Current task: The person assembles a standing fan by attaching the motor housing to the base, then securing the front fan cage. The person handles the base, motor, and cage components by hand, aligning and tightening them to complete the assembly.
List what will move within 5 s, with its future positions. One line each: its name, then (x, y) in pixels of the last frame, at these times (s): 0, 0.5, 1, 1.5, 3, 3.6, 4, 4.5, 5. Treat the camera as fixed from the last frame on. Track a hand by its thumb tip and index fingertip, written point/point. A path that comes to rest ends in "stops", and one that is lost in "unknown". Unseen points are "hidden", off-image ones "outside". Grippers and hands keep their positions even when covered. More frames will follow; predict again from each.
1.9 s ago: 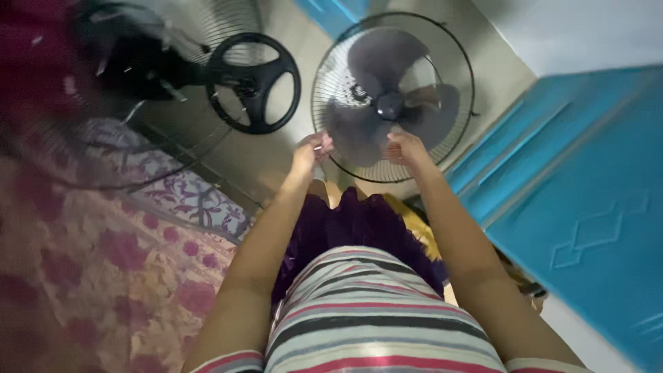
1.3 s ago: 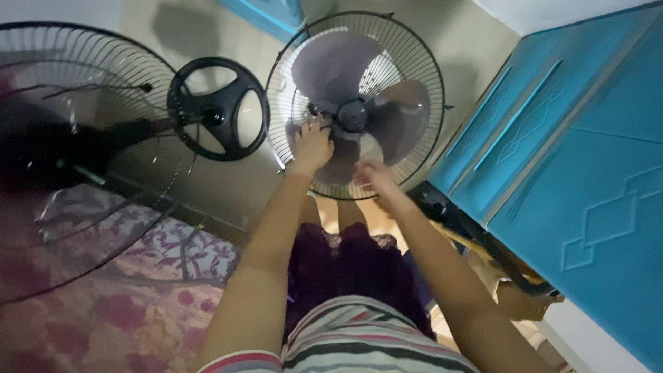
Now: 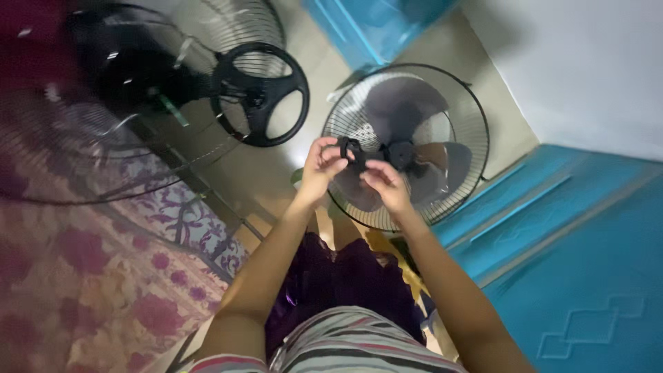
black plastic lock nut: (351, 153) (272, 201) (228, 168) (223, 136) (199, 84) (212, 74) (206, 72) (211, 66) (206, 71)
black wire rear fan cage: (129, 93) (129, 93) (129, 93) (129, 93) (129, 93) (129, 93) (129, 93) (210, 55) (208, 56)
left hand: (346, 162)/(339, 142) (270, 198)/(277, 164) (240, 175)/(240, 152) (233, 159)/(235, 146) (240, 168)/(242, 156) (111, 175)/(91, 155) (73, 147)/outside (67, 147)/(27, 114) (72, 130)/(38, 99)
right hand: (368, 178)/(367, 163) (299, 205)/(287, 164) (250, 172)/(241, 147) (233, 143)/(246, 105) (197, 81)/(226, 71) (237, 55)/(227, 92) (222, 59)/(227, 80) (214, 78)/(236, 59) (209, 79)/(230, 74)

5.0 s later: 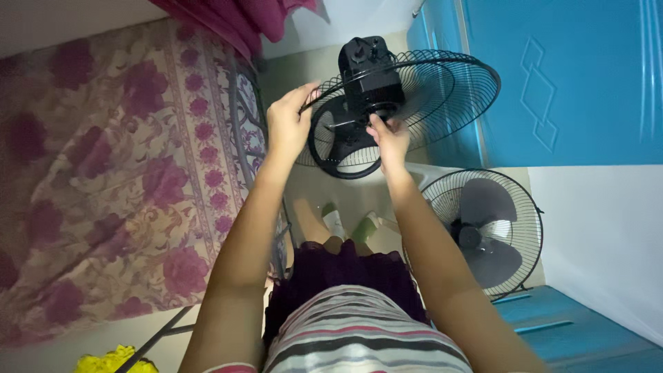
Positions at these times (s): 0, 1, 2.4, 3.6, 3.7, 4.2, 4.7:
black plastic lock nut: (381, 114) (382, 118) (386, 106) (398, 123) (394, 116) (395, 128) (389, 114)
black wire rear fan cage: (392, 107) (394, 101) (401, 75) stops
left hand: (309, 107)/(315, 82) (298, 107)/(305, 84) (315, 67)/(323, 50) (305, 81)/(307, 69) stops
right hand: (372, 118)/(383, 122) (374, 115)/(379, 124) (375, 102)/(398, 94) (386, 128)/(407, 107) (380, 125)/(403, 99) (379, 131)/(406, 112) (367, 115)/(404, 103)

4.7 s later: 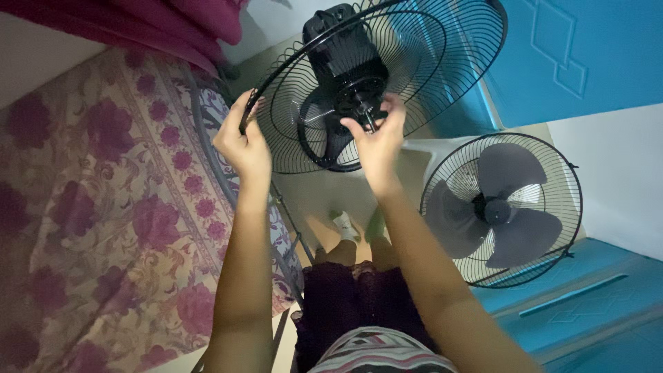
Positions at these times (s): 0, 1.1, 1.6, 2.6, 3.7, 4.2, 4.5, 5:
black plastic lock nut: (369, 114) (363, 103) (365, 102) (365, 98) (361, 92) (361, 92) (357, 96) (355, 93)
right hand: (342, 121)/(384, 95) (373, 94)/(363, 115) (355, 105)/(374, 104) (358, 103)/(386, 89) (353, 104)/(383, 87) (360, 101)/(367, 102) (342, 111)/(372, 83) (346, 112)/(368, 83)

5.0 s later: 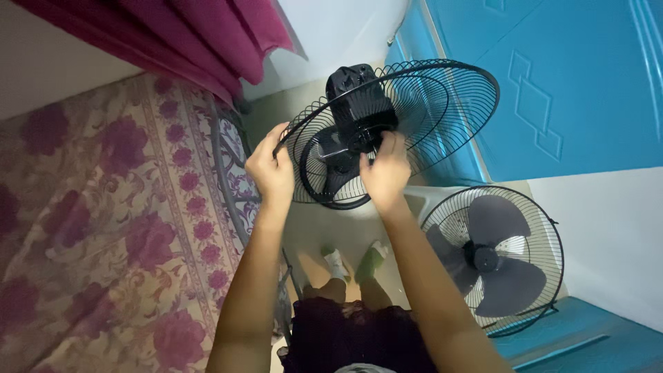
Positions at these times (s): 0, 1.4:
right hand: (363, 155)/(385, 133) (371, 139)/(393, 148)

